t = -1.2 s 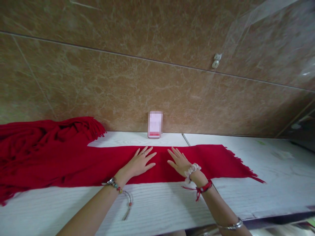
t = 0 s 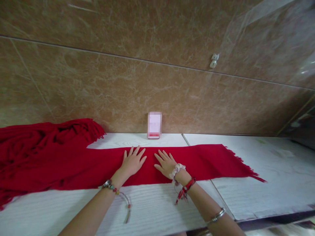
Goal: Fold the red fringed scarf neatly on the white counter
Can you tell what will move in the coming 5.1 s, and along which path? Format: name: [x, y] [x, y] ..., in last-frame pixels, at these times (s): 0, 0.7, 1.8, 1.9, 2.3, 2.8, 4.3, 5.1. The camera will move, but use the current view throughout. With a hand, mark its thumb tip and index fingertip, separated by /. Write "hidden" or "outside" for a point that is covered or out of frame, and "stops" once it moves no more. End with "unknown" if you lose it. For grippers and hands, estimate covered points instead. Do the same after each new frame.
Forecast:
red fringed scarf: [148, 166] [148, 166] [148, 166] [148, 166] [149, 166] [156, 166] [186, 156] [183, 172]
left hand: [145, 157]/[144, 149] [143, 156]/[141, 149] [144, 158]/[144, 150] [144, 157]/[143, 150] [144, 156]/[145, 149] [158, 150]/[159, 149] [196, 128]/[194, 126] [205, 155]/[206, 149]
right hand: [154, 165]/[154, 155] [158, 158]/[160, 150] [161, 156]/[162, 149] [169, 154]/[171, 148] [166, 155]/[165, 148] [166, 178]/[162, 177] [222, 157]/[212, 154] [245, 171]/[231, 165]

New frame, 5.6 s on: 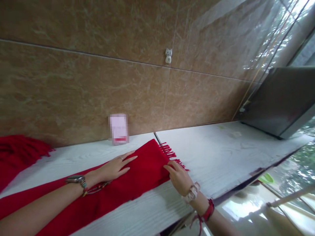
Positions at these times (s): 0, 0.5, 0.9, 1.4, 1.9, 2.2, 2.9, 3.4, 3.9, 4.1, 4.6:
red fringed scarf: [116, 186] [110, 189] [104, 195] [81, 195] [75, 196] [77, 197] [85, 191] [123, 176] [132, 172] [128, 175] [129, 171]
left hand: [129, 167]/[138, 158] [147, 146]/[147, 146] [143, 153]/[145, 144] [137, 169]/[139, 158] [134, 168]/[132, 156] [134, 171]/[129, 155] [133, 170]/[128, 156] [119, 166]/[122, 159] [102, 174]/[110, 163] [91, 174]/[99, 168] [77, 174]/[80, 171]
right hand: [174, 170]/[163, 166] [173, 169]/[163, 162] [173, 172]/[163, 167] [175, 175]/[162, 170] [136, 158]/[134, 150] [144, 156]/[141, 149] [144, 159]/[142, 151] [162, 154]/[159, 147] [164, 151]/[161, 146] [136, 165]/[132, 161] [110, 200]/[101, 191]

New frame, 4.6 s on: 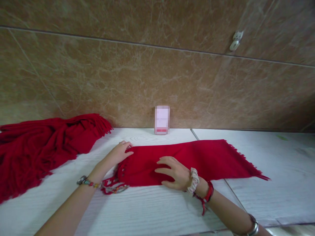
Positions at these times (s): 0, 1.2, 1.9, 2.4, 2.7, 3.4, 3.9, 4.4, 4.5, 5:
red fringed scarf: [175, 161] [183, 159] [175, 162] stops
left hand: [132, 152]/[133, 149] [137, 174]/[139, 166] [145, 173]/[145, 154] [148, 168]/[152, 157] [135, 153]/[135, 148] [138, 155]/[138, 157] [137, 154]/[137, 157] [136, 155]/[136, 157] [137, 154]/[136, 157] [136, 149]/[136, 152]
right hand: [163, 182]/[155, 172] [169, 181]/[161, 181] [184, 177]/[172, 173] [184, 178]/[177, 170] [184, 179]/[175, 170] [184, 179]/[176, 172] stops

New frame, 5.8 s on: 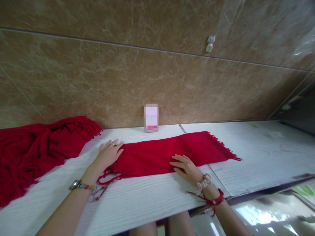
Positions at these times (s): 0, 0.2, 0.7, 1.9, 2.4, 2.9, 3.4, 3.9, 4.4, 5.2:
left hand: [121, 148]/[124, 142] [133, 152]/[138, 146] [132, 152]/[133, 147] [129, 141]/[133, 137] [136, 156]/[139, 146] [137, 159]/[136, 145] [115, 176]/[122, 150] [112, 171]/[119, 149] [127, 172]/[128, 151] [108, 163]/[118, 161]
right hand: [176, 168]/[168, 164] [176, 168]/[168, 164] [176, 167]/[169, 164] [176, 167]/[169, 163] [153, 155]/[149, 148] [166, 145]/[165, 139] [133, 175]/[129, 162] [132, 181]/[127, 165] [137, 165]/[139, 150] [139, 161]/[141, 149]

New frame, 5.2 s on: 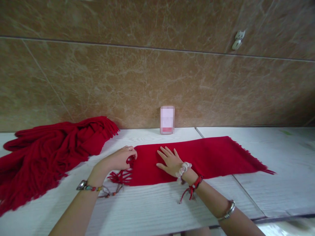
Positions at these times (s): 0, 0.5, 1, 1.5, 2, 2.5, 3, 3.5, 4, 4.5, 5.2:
left hand: [126, 164]/[135, 162] [126, 157]/[133, 156] [112, 150]/[114, 155] [117, 151]/[120, 152] [120, 150]/[123, 148] [125, 161]/[130, 161] [124, 162]/[131, 160] [121, 162]/[128, 162] [113, 162]/[117, 162] [107, 169]/[111, 169] [102, 169]/[106, 169]

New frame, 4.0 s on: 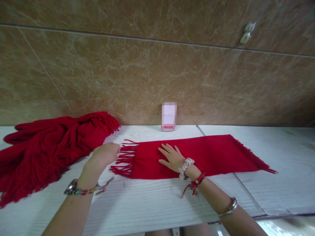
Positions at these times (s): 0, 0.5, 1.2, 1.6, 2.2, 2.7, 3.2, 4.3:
red fringed scarf: [191, 157] [191, 157] [192, 157] [194, 157] [195, 158] [195, 157] [192, 157] [183, 159]
left hand: [113, 158]/[118, 157] [108, 164]/[112, 164] [103, 164]/[107, 165] [118, 173]/[123, 177] [111, 174]/[115, 179] [145, 154]/[149, 145] [145, 149]/[148, 141] [149, 150]/[151, 143]
right hand: [158, 161]/[158, 149] [159, 161]/[157, 149] [158, 161]/[158, 149] [159, 161]/[158, 150] [159, 161]/[158, 150] [156, 164]/[152, 153] [153, 166]/[151, 153] [193, 161]/[186, 151]

